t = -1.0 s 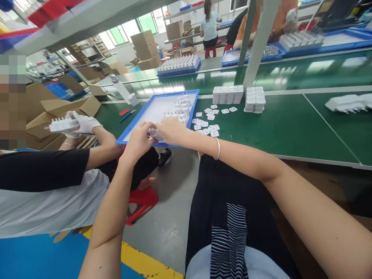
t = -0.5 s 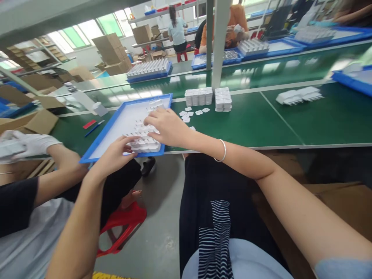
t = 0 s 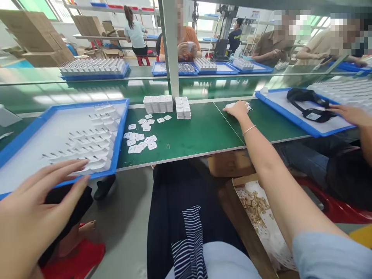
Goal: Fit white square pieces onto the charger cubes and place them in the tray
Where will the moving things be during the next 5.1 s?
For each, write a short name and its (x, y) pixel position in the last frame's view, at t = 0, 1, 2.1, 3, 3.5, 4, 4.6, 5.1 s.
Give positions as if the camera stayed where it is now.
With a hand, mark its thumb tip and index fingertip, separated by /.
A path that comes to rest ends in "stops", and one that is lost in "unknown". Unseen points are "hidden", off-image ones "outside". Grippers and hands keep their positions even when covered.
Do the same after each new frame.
pair of white charger cubes: (237, 107) (141, 190) (152, 189) (161, 180) (170, 187) stops
white square cover piece: hidden hidden (149, 169) (184, 157) (177, 183) stops
left hand: (88, 182)/(91, 165) (154, 186)/(145, 175) (165, 195)/(158, 181) (174, 186)/(168, 168) (184, 189)/(175, 173) (186, 192)/(176, 175) stops
right hand: (227, 103)/(233, 102) (155, 203)/(150, 177) (149, 177)/(152, 173) (184, 160)/(177, 154) (182, 179)/(168, 182) (179, 182)/(168, 184) (178, 184)/(168, 185) (177, 182)/(170, 182)

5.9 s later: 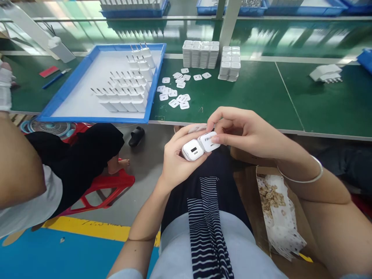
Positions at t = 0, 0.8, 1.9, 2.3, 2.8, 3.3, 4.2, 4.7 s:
pair of white charger cubes: (201, 146) (201, 147) (198, 150) (194, 152) (199, 151) (198, 154) (201, 156) (202, 156)
white square cover piece: (210, 141) (210, 142) (206, 146) (201, 149) hidden hidden hidden hidden
white square cover piece: (198, 128) (198, 129) (198, 133) (198, 135) (208, 147) (200, 156) stops
left hand: (213, 153)/(212, 134) (213, 152)/(213, 133) (212, 156)/(209, 138) (208, 165)/(202, 142) (213, 155)/(212, 139) (212, 155)/(214, 143) stops
right hand: (208, 143)/(208, 136) (208, 143)/(216, 135) (205, 163)/(212, 138) (204, 138)/(207, 136) (212, 146)/(210, 144) (202, 155)/(206, 156) (202, 156)/(205, 161) (202, 155)/(206, 157)

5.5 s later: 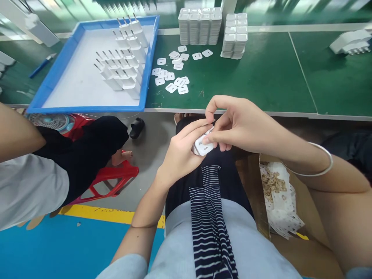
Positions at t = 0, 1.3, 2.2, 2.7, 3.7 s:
pair of white charger cubes: (205, 143) (208, 146) (204, 141) (201, 144) (92, 94)
white square cover piece: hidden (218, 146) (214, 137) (211, 143) hidden
white square cover piece: (204, 145) (200, 148) (196, 144) (191, 145) hidden
left hand: (212, 144)/(216, 130) (224, 156)/(226, 135) (216, 145)/(221, 129) (215, 156)/(214, 132) (128, 104)/(120, 96)
right hand: (203, 140)/(214, 126) (215, 156)/(196, 139) (219, 144)/(192, 146) (206, 133)/(207, 127) (202, 103)/(203, 110)

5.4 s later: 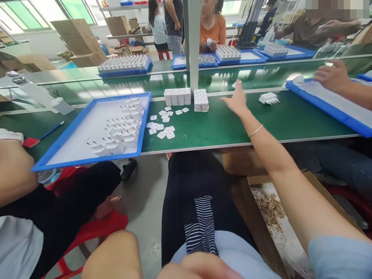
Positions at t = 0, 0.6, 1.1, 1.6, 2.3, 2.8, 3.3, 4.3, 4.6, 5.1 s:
pair of white charger cubes: (269, 98) (267, 97) (256, 98) (200, 141) (192, 148) (195, 154) (187, 165) (194, 172) (195, 173) (198, 176)
white square cover piece: (237, 84) (249, 84) (261, 84) (204, 123) (198, 131) (207, 142) (215, 140) (201, 169) (201, 169) (204, 171)
right hand: (223, 98)/(239, 80) (253, 98)/(278, 83) (243, 103)/(264, 79) (190, 145)/(206, 116) (203, 147)/(202, 127) (217, 160)/(209, 142) (213, 143)/(217, 131) (202, 169)/(195, 168) (201, 172)/(194, 166) (202, 174)/(201, 159)

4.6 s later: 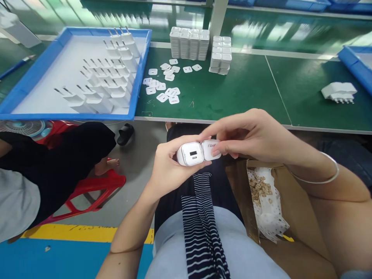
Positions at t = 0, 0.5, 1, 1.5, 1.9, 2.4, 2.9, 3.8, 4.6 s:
pair of white charger cubes: (199, 153) (201, 157) (197, 158) (186, 150) (182, 149) (176, 140) (198, 140) (199, 145) (199, 148)
white square cover piece: (212, 150) (213, 152) (209, 155) (194, 148) (188, 147) (185, 137) (212, 137) hidden hidden
white square cover piece: hidden hidden hidden (170, 93) (169, 94) (187, 107) (222, 116) (203, 150) (197, 152)
left hand: (214, 164)/(211, 141) (216, 164)/(215, 141) (211, 168)/(210, 146) (199, 159)/(192, 140) (193, 158)/(186, 142) (190, 151)/(184, 132) (215, 151)/(211, 129) (217, 156)/(211, 136) (215, 157)/(211, 140)
right hand: (210, 154)/(202, 144) (210, 155)/(213, 135) (207, 153)/(209, 140) (182, 110)/(187, 108) (173, 100)/(173, 93) (182, 109)/(179, 111) (216, 118)/(219, 118) (200, 150)/(204, 149) (195, 153)/(201, 147)

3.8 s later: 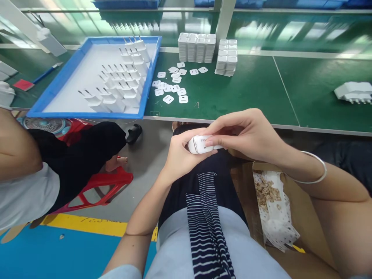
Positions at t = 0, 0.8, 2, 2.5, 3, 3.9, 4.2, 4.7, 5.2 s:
pair of white charger cubes: (203, 144) (203, 147) (61, 54) (74, 71) (85, 86) stops
pair of white charger cubes: (353, 92) (353, 92) (353, 92) (333, 93) (262, 83) (158, 107) (153, 108) (147, 107) (183, 112)
white square cover piece: hidden hidden hidden hidden hidden hidden (167, 70) (162, 63) (198, 97)
left hand: (219, 153)/(214, 134) (217, 155)/(214, 138) (66, 32)/(63, 48) unknown
right hand: (202, 145)/(206, 145) (198, 149)/(204, 144) (227, 94)/(224, 92) (317, 80)/(358, 71) (244, 79)/(278, 55) (161, 88)/(160, 88) (165, 69)/(167, 65) (167, 70)/(167, 69) (210, 106)/(200, 112)

